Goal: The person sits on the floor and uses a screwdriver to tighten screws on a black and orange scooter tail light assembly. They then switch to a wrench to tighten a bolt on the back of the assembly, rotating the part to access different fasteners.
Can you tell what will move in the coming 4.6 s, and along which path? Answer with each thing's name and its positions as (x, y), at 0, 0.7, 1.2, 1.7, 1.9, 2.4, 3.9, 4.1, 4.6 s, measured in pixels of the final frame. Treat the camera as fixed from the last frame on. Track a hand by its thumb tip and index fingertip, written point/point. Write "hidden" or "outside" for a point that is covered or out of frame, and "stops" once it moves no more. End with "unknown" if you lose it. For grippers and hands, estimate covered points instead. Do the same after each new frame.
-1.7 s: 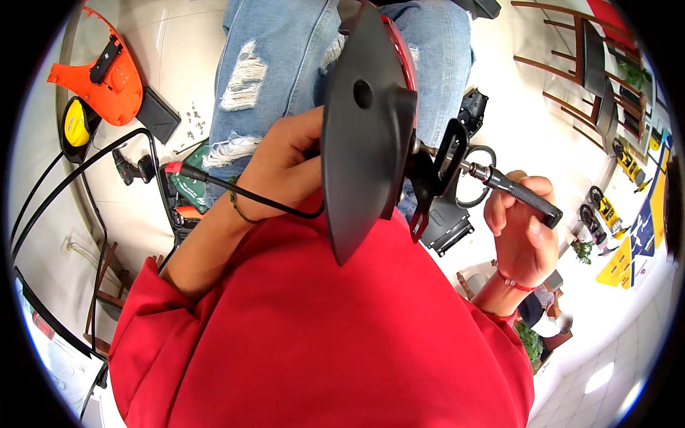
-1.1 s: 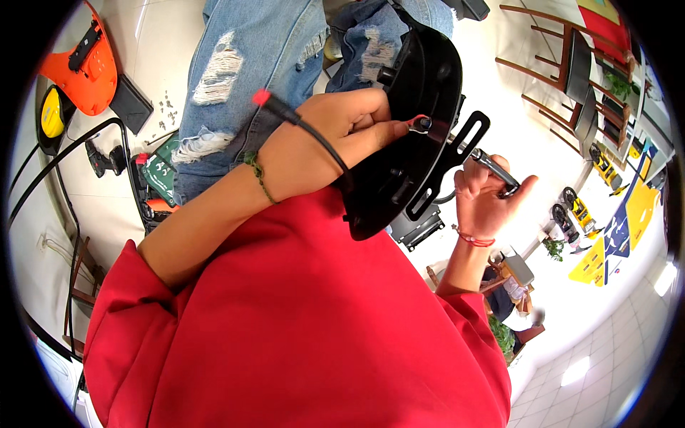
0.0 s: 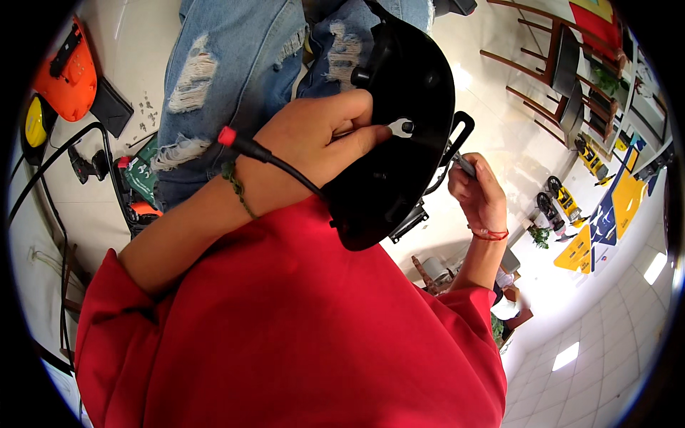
black tail light assembly with bracket and cable: (398, 134) (405, 138) (412, 136) (410, 139) (409, 142) (400, 141) (412, 142) (415, 145) (419, 143)
black-handled screwdriver with angled end: (464, 165) (482, 151) (493, 143) (488, 135) (485, 132) (476, 142) (483, 131) stops
left hand: (373, 137)/(355, 142) (387, 140)/(355, 147) (392, 144)/(362, 147) (383, 144)/(361, 150) (388, 147)/(360, 151) (376, 142)/(350, 148) (390, 144)/(362, 150) stops
right hand: (483, 156)/(459, 162) (496, 159)/(499, 142) (509, 143)/(486, 119) (490, 145)/(494, 126) (491, 135)/(501, 132) (514, 144)/(495, 124) (492, 138)/(489, 122) (476, 120)/(479, 112) (485, 106)/(468, 105)

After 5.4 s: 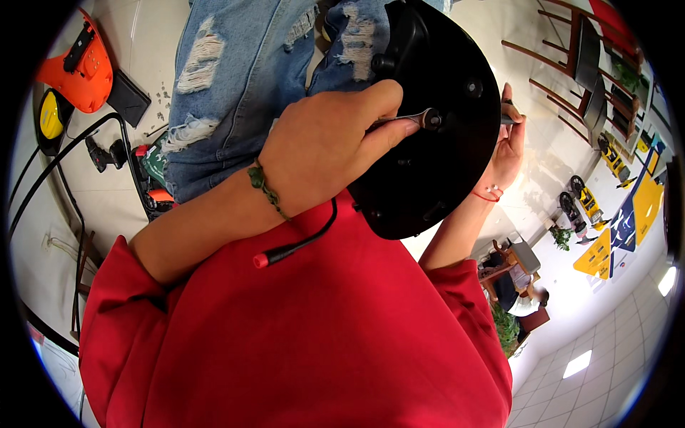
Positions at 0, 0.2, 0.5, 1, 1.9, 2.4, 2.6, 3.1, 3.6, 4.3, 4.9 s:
black tail light assembly with bracket and cable: (432, 123) (430, 122) (431, 124) (428, 123) (425, 124) (420, 123) (421, 123) (417, 125) (416, 125) (419, 129) (426, 126)
black-handled screwdriver with angled end: (506, 120) (505, 111) (507, 111) (498, 110) (490, 99) (495, 117) (491, 110) (494, 108) (488, 106) (489, 102) (504, 115)
left hand: (407, 130)/(378, 122) (407, 127)/(376, 121) (407, 130)/(377, 125) (408, 126)/(374, 121) (397, 125)/(371, 123) (388, 121)/(364, 121) (389, 122)/(367, 123) (396, 122)/(367, 121) (397, 121)/(367, 119) (399, 125)/(370, 121) (407, 127)/(375, 119)
right hand: (527, 118)/(505, 88) (520, 108)/(506, 88) (524, 112)/(525, 105) (527, 99)/(514, 112) (520, 90)/(505, 89) (523, 113)/(516, 82) (524, 104)/(504, 76) (529, 107)/(532, 110) (520, 100)/(506, 106) (507, 90)/(512, 95) (538, 89)/(537, 89)

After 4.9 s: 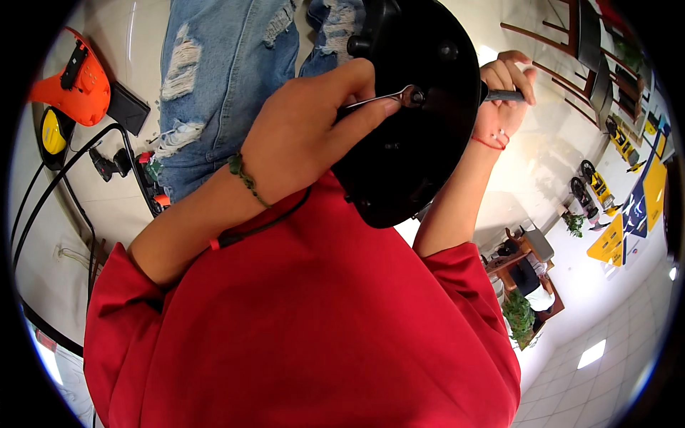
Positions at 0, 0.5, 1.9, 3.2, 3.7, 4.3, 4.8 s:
black-handled screwdriver with angled end: (503, 95) (502, 92) (508, 90) (498, 91) (499, 92) (498, 81) (495, 80)
left hand: (391, 112)/(358, 107) (388, 109)/(356, 109) (387, 107)/(356, 111) (374, 106)/(348, 110) (375, 105)/(349, 109) (384, 104)/(351, 107) (383, 105)/(350, 107)
right hand: (538, 65)/(535, 64) (527, 88)/(502, 84) (529, 95)/(526, 83) (531, 92)/(530, 83) (544, 89)/(529, 92) (526, 96)/(520, 70) (511, 61)/(516, 50)

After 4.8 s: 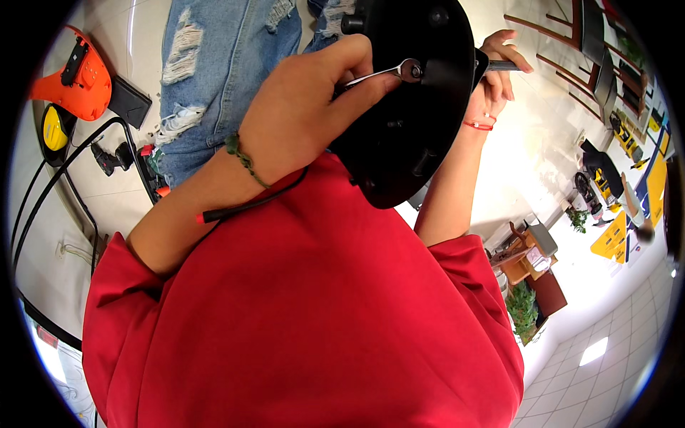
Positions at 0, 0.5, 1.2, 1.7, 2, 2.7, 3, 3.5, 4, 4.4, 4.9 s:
black-handled screwdriver with angled end: (500, 65) (507, 67) (508, 70) (504, 59) (502, 66) (505, 72) (511, 63) (504, 73) (506, 72) (505, 76) (512, 81)
right hand: (515, 46)/(521, 35) (544, 64)/(513, 25) (551, 80)/(532, 62) (530, 71)/(514, 45) (524, 55)/(522, 47) (534, 76)/(529, 54) (542, 74)/(533, 56) (527, 74)/(517, 59) (532, 83)/(517, 60) (527, 79)/(514, 69) (530, 83)/(522, 65)

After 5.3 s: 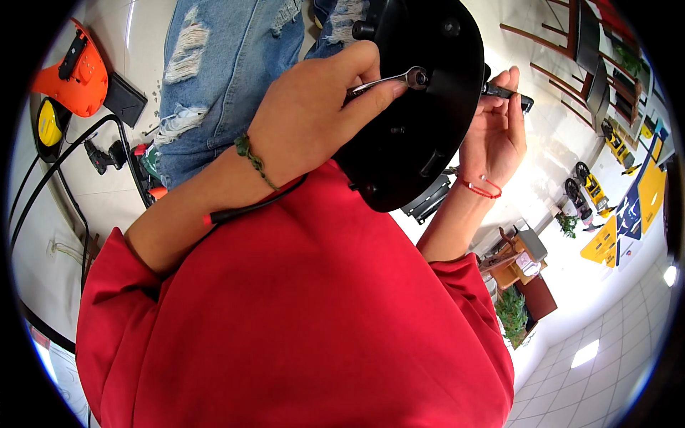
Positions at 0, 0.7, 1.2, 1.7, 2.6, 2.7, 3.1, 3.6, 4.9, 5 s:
small silver open-end wrench: (383, 80) (382, 80) (382, 79) (379, 79) (380, 87) (377, 87) (414, 62) (400, 39) (392, 42) (385, 36)
black-handled screwdriver with angled end: (506, 94) (509, 89) (508, 90) (502, 95) (492, 89) (491, 88) (492, 88) (490, 89) (492, 64) (488, 53)
left hand: (388, 90)/(359, 94) (386, 91)/(358, 93) (385, 89)/(360, 93) (393, 89)/(359, 87) (369, 101)/(363, 88) (362, 102)/(358, 90) (406, 87)/(410, 64) (404, 83)/(397, 71) (411, 77)/(404, 71) (411, 73)/(404, 70)
right hand: (521, 100)/(517, 72) (511, 89)/(503, 73) (502, 85)/(493, 72) (499, 88)/(489, 76) (483, 84)/(461, 67) (483, 85)/(461, 67) (480, 84)/(457, 66) (481, 89)/(461, 80) (454, 84)/(441, 71) (446, 80)/(426, 66)

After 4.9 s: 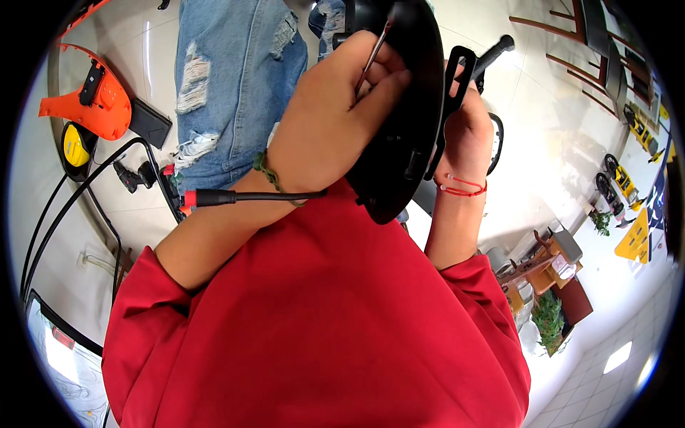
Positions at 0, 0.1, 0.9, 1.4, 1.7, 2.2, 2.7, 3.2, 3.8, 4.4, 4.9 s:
black tail light assembly with bracket and cable: (407, 111) (400, 111) (408, 112) (413, 113) (415, 112) (436, 107) (435, 103) (364, 106) (306, 92) (265, 86) (250, 84)
small silver open-end wrench: (376, 50) (367, 45) (369, 45) (381, 48) (382, 45) (412, 48) (408, 41) (324, 40) hidden hidden hidden
black-handled screwdriver with angled end: (489, 57) (481, 46) (477, 42) (460, 34) (468, 37) (468, 34) (467, 31) (467, 26) (429, 33) (375, 22) (336, 3)
left hand: (399, 83)/(394, 77) (399, 79)/(392, 76) (401, 83)/(394, 80) (406, 86)/(399, 85) (402, 83)/(398, 81) (413, 80)/(411, 79) (412, 74)/(405, 74) (360, 70)/(367, 64) (259, 81)/(291, 80) (263, 112)/(278, 77) (217, 120)/(252, 76)
right hand: (454, 84)/(439, 72) (443, 81)/(421, 69) (447, 73)/(418, 63) (446, 68)/(414, 63) (452, 77)/(420, 71) (453, 74)/(424, 61) (444, 71)/(418, 60) (416, 77)/(399, 56) (388, 63)/(369, 38) (344, 58)/(323, 43) (311, 60)/(298, 48)

